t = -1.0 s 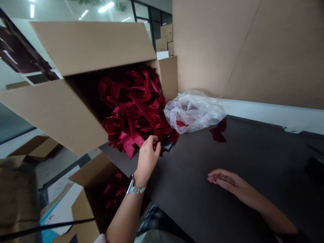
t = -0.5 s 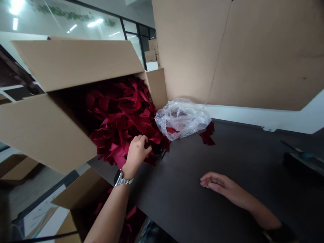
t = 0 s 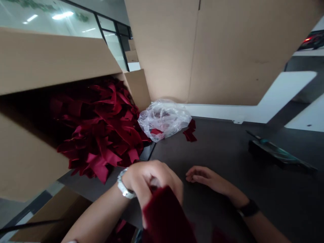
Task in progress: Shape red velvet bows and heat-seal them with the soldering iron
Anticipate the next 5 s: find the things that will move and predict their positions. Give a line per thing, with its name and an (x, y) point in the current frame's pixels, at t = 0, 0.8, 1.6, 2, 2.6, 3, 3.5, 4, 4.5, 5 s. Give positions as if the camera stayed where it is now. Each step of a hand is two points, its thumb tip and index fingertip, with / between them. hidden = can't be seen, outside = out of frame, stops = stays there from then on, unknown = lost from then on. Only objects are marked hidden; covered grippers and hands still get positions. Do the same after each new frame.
red velvet bow: (166, 216) (195, 176) stops
short red velvet strip: hidden hidden (190, 136) (190, 136) (195, 139) (205, 135) (205, 150) (198, 159) stops
left hand: (163, 223)/(179, 208) (195, 140)/(195, 138) (186, 133)/(187, 134) (184, 133)/(184, 132) (192, 140)/(194, 141) (185, 143)/(189, 144) (198, 145)/(198, 147) (198, 154)/(196, 159) (196, 161)/(196, 161) (197, 162)/(198, 162)
right hand: (192, 177)/(187, 177) (211, 150)/(209, 153) (208, 152)/(206, 155) (206, 154)/(203, 152) (196, 145)/(195, 137) (203, 136)/(205, 136) (204, 149)/(205, 148) (201, 159)/(200, 157) (199, 162)/(199, 160) (200, 162)/(200, 162)

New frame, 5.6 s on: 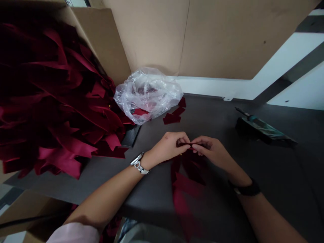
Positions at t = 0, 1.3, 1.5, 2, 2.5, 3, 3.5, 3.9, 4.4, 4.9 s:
red velvet bow: (185, 165) (185, 165) (185, 165) (185, 165) (185, 165) (185, 165) (186, 160) (185, 158) (188, 154) (191, 146)
short red velvet strip: (189, 144) (189, 144) (191, 143) (195, 133) (200, 137) (199, 136) (214, 130) (215, 129) (196, 138) (198, 136)
left hand: (190, 147)/(189, 146) (187, 143)/(184, 145) (189, 144)/(188, 134) (191, 141)/(189, 141) (194, 144)/(192, 146) (192, 142)/(192, 147) (186, 156)/(190, 150) (178, 156)/(183, 150) (180, 148)/(181, 146) (188, 143)/(188, 145)
right hand: (192, 146)/(190, 146) (194, 145)/(194, 144) (194, 143)/(197, 145) (202, 138)/(193, 136) (197, 137)/(198, 143) (195, 141)/(195, 142) (209, 131)/(209, 136) (212, 130)/(213, 136) (194, 141)/(192, 139) (197, 137)/(194, 133)

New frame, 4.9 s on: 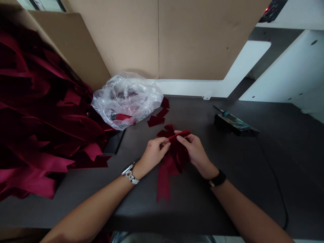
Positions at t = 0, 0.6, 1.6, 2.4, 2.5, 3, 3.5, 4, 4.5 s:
left hand: (171, 144)/(171, 145) (176, 144)/(170, 136) (169, 137)/(167, 140) stops
right hand: (177, 137)/(175, 133) (178, 137)/(178, 131) (176, 138)/(178, 137) stops

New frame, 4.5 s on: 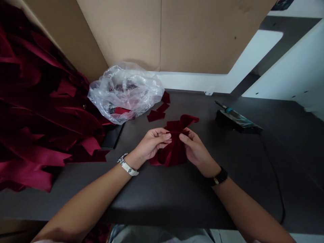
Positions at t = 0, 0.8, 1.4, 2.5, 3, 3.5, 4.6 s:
red velvet bow: (175, 140) (175, 140) (174, 140) (176, 139) (175, 146) (171, 157) (176, 150)
left hand: (172, 136)/(169, 134) (172, 138)/(170, 136) (173, 133)/(169, 137) (175, 138)/(177, 135) (174, 149)/(176, 144) (168, 132)/(176, 143) (178, 146)/(174, 143)
right hand: (179, 136)/(179, 131) (176, 138)/(176, 133) (175, 137)/(177, 133) (178, 137)/(177, 133) (174, 147)/(173, 138) (173, 162)/(173, 161) (176, 146)/(175, 144)

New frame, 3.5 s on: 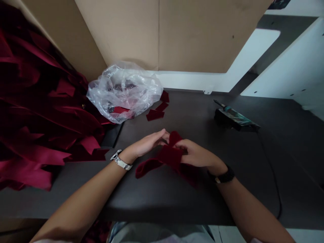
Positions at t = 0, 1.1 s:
red velvet bow: (170, 155) (174, 148)
left hand: (167, 130)/(174, 141) (176, 144)/(172, 142)
right hand: (171, 160)/(172, 159) (174, 144)/(174, 143)

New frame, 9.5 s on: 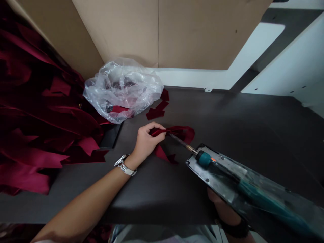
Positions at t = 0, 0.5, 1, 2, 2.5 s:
red velvet bow: (168, 136) (169, 137) (148, 118) (173, 135) (175, 137)
left hand: (165, 132)/(165, 131) (165, 134)/(166, 133) (149, 120)/(149, 121) (173, 153)/(170, 155) (172, 153)/(168, 156)

